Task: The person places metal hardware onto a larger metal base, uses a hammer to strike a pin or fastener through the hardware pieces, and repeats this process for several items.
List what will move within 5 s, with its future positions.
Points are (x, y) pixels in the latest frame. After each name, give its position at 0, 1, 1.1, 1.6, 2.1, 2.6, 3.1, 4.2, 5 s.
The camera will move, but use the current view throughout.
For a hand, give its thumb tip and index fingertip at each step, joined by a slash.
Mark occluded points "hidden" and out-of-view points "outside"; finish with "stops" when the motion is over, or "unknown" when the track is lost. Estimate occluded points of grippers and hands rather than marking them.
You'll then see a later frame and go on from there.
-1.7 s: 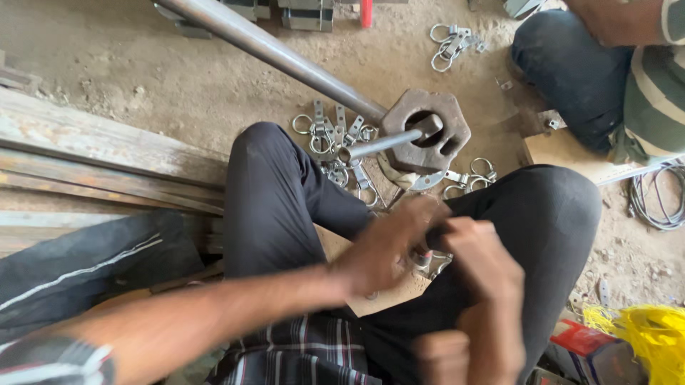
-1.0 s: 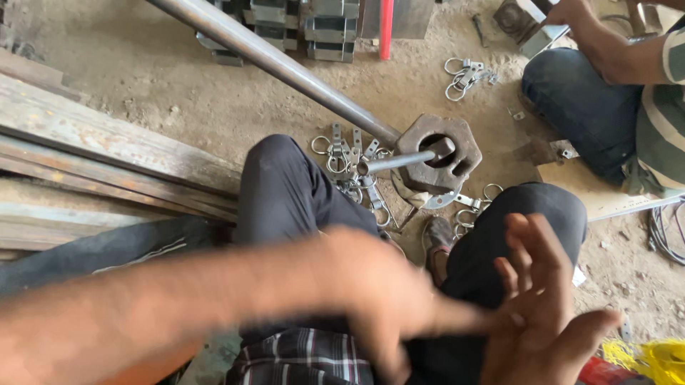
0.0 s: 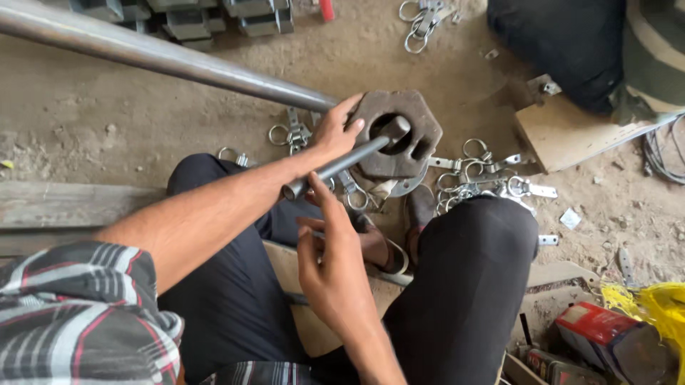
ball-peen hammer with metal handle: (351, 157) (357, 180) (357, 180) (357, 180) (357, 180) (357, 180) hidden (370, 172) (363, 175)
hexagonal iron weight base: (394, 135) (391, 142) (387, 144) (387, 145) (387, 161) (366, 138) (359, 148) stops
silver strap latch with ring: hidden hidden hidden hidden hidden (561, 172) (281, 182) (310, 188) (310, 170)
left hand: (365, 124)/(363, 96) (369, 130)/(338, 124) (368, 135)/(338, 130) (370, 139)/(329, 124) (367, 152)/(325, 146) (347, 127)/(305, 119) (299, 169)/(336, 150) (311, 220)/(308, 202) (315, 186)/(319, 181)
right hand: (302, 226)/(316, 177) (409, 166)/(425, 144) (409, 167)/(425, 144) (586, 131)/(581, 114) (498, 203)/(501, 210) (579, 149)/(567, 166) (282, 279)/(279, 240) (369, 170)/(371, 173) (361, 173)/(363, 174)

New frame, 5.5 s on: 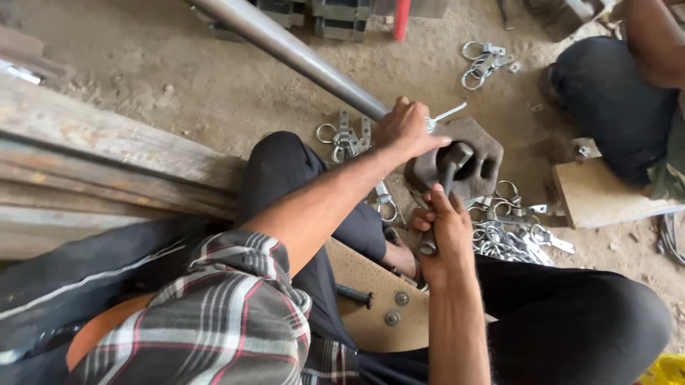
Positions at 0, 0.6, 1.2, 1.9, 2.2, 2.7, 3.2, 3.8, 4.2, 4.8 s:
ball-peen hammer with metal handle: (445, 190) (422, 187) (443, 188) (443, 191) (434, 191) (443, 200) (422, 201) (467, 199) (469, 197) (456, 204)
hexagonal iron weight base: (457, 160) (433, 160) (451, 157) (456, 161) (444, 159) (452, 167) (428, 162) (456, 157) stops
silver strap latch with ring: (433, 122) (391, 133) (404, 118) (485, 94) (472, 97) (472, 109) (457, 111) (464, 95) (462, 96) (453, 86)
left hand: (442, 143)/(422, 120) (419, 148)/(393, 117) (432, 134)/(405, 127) (485, 103)/(473, 96) (481, 106)/(467, 101) (483, 118)/(463, 111) (479, 122)/(464, 104) (473, 113)/(449, 87) (465, 112)/(448, 95) (454, 105)/(437, 94)
right hand: (436, 187)/(435, 188) (428, 184)/(419, 191) (453, 188)/(444, 194) (445, 192)/(432, 195) (441, 198)/(432, 198) (441, 204)/(427, 196) (427, 201)/(423, 215) (472, 218)/(484, 225) (472, 219)/(486, 217) (442, 231)/(444, 228)

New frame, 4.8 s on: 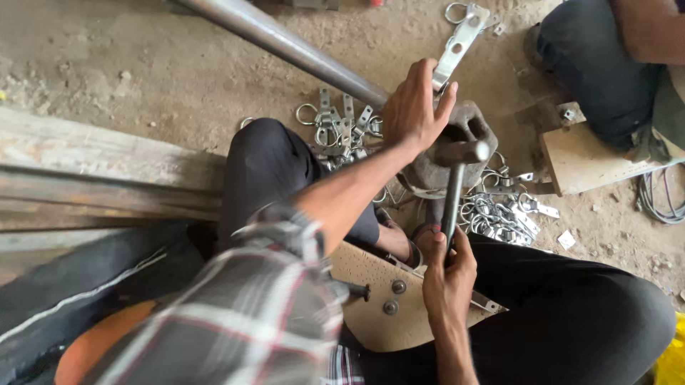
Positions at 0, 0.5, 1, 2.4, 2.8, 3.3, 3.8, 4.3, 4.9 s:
ball-peen hammer with metal handle: (453, 198) (507, 231) (612, 277) (499, 216) (450, 221) (446, 222) (601, 263) (436, 229) (448, 224)
hexagonal iron weight base: (449, 148) (447, 171) stops
silver strap latch with ring: (447, 66) (406, 214) (400, 218) (401, 204) (401, 212) (399, 214) (397, 215) (387, 218) (344, 211)
left hand: (450, 89)/(430, 75) (402, 221)/(409, 222) (395, 217)/(399, 226) (392, 212)/(387, 214) (398, 214)/(394, 224) (397, 212)/(395, 226) (393, 213)/(392, 227) (384, 219)/(378, 229) (342, 229)/(329, 215)
right hand: (439, 231)/(441, 225) (467, 267)/(476, 263) (529, 293)/(527, 278) (462, 270)/(464, 275) (439, 261)/(443, 261) (438, 253)/(460, 251) (501, 287)/(511, 284) (418, 274)/(430, 269) (428, 255)/(429, 268)

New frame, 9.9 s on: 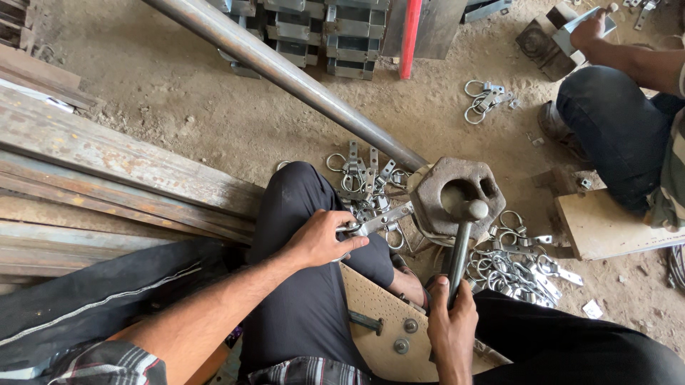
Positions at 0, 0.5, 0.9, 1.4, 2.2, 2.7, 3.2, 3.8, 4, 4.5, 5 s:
ball-peen hammer with metal handle: (460, 250) (460, 251) (460, 250) (461, 242) (451, 228) (466, 233) (489, 222) (461, 223) (547, 224) (469, 245) (533, 210)
silver strap latch with ring: (374, 225) (374, 224) (374, 223) (397, 231) (407, 230) (407, 234) (408, 233) (410, 226) (410, 229) (413, 235) (419, 167)
left hand: (367, 242)/(357, 236) (366, 242)/(357, 237) (367, 241)/(358, 236) (397, 239)/(399, 235) (411, 235)/(409, 241) (406, 238)/(403, 241) (406, 240)/(404, 243) (411, 234)/(408, 240) (408, 234)/(405, 235) (418, 241)/(408, 231) (424, 174)/(406, 163)
right hand: (442, 277)/(441, 288) (441, 278)/(440, 290) (441, 278)/(438, 289) (448, 269)/(440, 287) (441, 264)/(442, 281) (445, 266)/(447, 271) (474, 266)/(463, 278) (448, 268)/(444, 283) (514, 270)/(493, 286) (458, 275)/(442, 283) (476, 215)/(499, 226)

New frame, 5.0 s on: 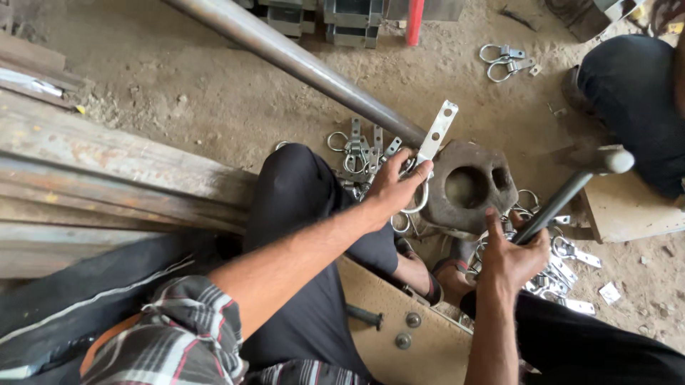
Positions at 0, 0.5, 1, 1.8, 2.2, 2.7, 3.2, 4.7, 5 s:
ball-peen hammer with metal handle: (557, 205) (572, 218) (555, 206) (599, 303) (638, 382) outside outside outside outside
hexagonal iron weight base: (469, 186) (475, 196) (469, 192) (488, 199) stops
silver strap latch with ring: (426, 155) (431, 175) (429, 160) (473, 313) (492, 368) (485, 384) outside outside outside
left hand: (431, 164)/(412, 150) (439, 183)/(429, 186) (437, 167)/(424, 169) (475, 331)/(466, 311) (392, 336)/(393, 293) (386, 344)/(394, 323) outside outside outside
right hand: (490, 210)/(515, 221) (509, 210)/(531, 223) (507, 202)/(524, 214) (522, 288)/(538, 309) (542, 346)/(562, 372) (553, 371)/(561, 365) outside outside outside

